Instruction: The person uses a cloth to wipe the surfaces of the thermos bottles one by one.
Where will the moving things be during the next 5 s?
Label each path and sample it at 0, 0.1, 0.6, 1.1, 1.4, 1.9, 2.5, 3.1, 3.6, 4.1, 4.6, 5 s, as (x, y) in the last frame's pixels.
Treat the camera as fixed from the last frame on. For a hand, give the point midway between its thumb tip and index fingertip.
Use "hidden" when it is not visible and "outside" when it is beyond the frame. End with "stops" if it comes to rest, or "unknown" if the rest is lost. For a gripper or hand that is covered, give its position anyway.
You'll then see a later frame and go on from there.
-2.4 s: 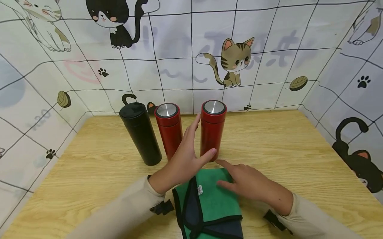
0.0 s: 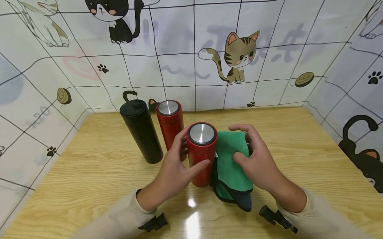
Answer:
green cloth with black trim: (232, 167) (230, 169) (231, 170) (229, 167) (228, 165) (227, 166) (230, 159) (230, 155) (227, 166) (228, 164) (228, 161) (227, 164)
right hand: (236, 141) (234, 143) (232, 142) (225, 148) (222, 153) (220, 152) (222, 156) (228, 150) (224, 154) stops

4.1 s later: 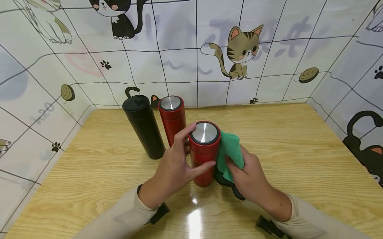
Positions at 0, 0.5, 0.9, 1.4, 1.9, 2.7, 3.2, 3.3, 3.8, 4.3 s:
left hand: (207, 145) (206, 146) (206, 146) (205, 146) (198, 142) (201, 142) (203, 143) (204, 144) (201, 145) (205, 145)

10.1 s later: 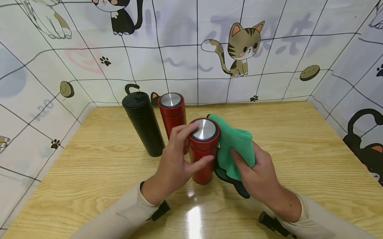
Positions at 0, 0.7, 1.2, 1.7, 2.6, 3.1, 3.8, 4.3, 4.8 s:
left hand: (207, 141) (202, 139) (205, 140) (206, 139) (212, 137) (213, 136) (206, 136) (208, 135) (212, 136)

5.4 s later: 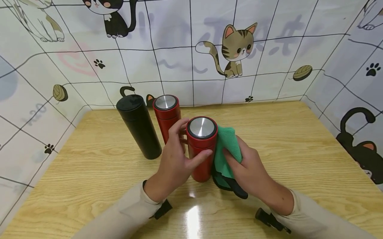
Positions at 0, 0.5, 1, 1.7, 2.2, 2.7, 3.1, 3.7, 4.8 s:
red thermos with silver top: (202, 149) (200, 150) (202, 152) (204, 154) (205, 156) (204, 157) (202, 159) (202, 159) (178, 154)
green cloth with black trim: (227, 157) (226, 159) (227, 158) (232, 152) (236, 147) (229, 147) (223, 149) (224, 147) (223, 185)
left hand: (202, 136) (206, 138) (208, 142) (213, 149) (210, 151) (208, 153) (207, 154) (208, 154) (190, 146)
right hand: (226, 142) (224, 144) (224, 145) (232, 140) (236, 140) (233, 144) (233, 153) (233, 148) (214, 156)

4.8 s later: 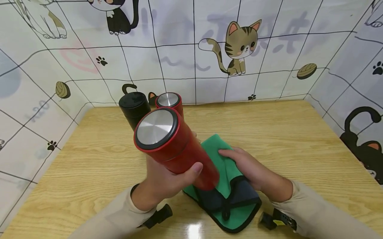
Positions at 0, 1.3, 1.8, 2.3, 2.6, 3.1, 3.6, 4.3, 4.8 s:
red thermos with silver top: (181, 153) (183, 153) (184, 123) (217, 127) (222, 125) stops
green cloth with black trim: (225, 184) (223, 186) (222, 192) (225, 207) (223, 209) (221, 209) (221, 209) (223, 209) (221, 201)
left hand: (193, 145) (195, 147) (195, 117) (227, 118) (231, 118) (230, 116) (231, 118) (194, 132) (185, 94)
right hand: (216, 155) (216, 158) (228, 178) (229, 195) (227, 199) (224, 198) (224, 198) (226, 197) (223, 188)

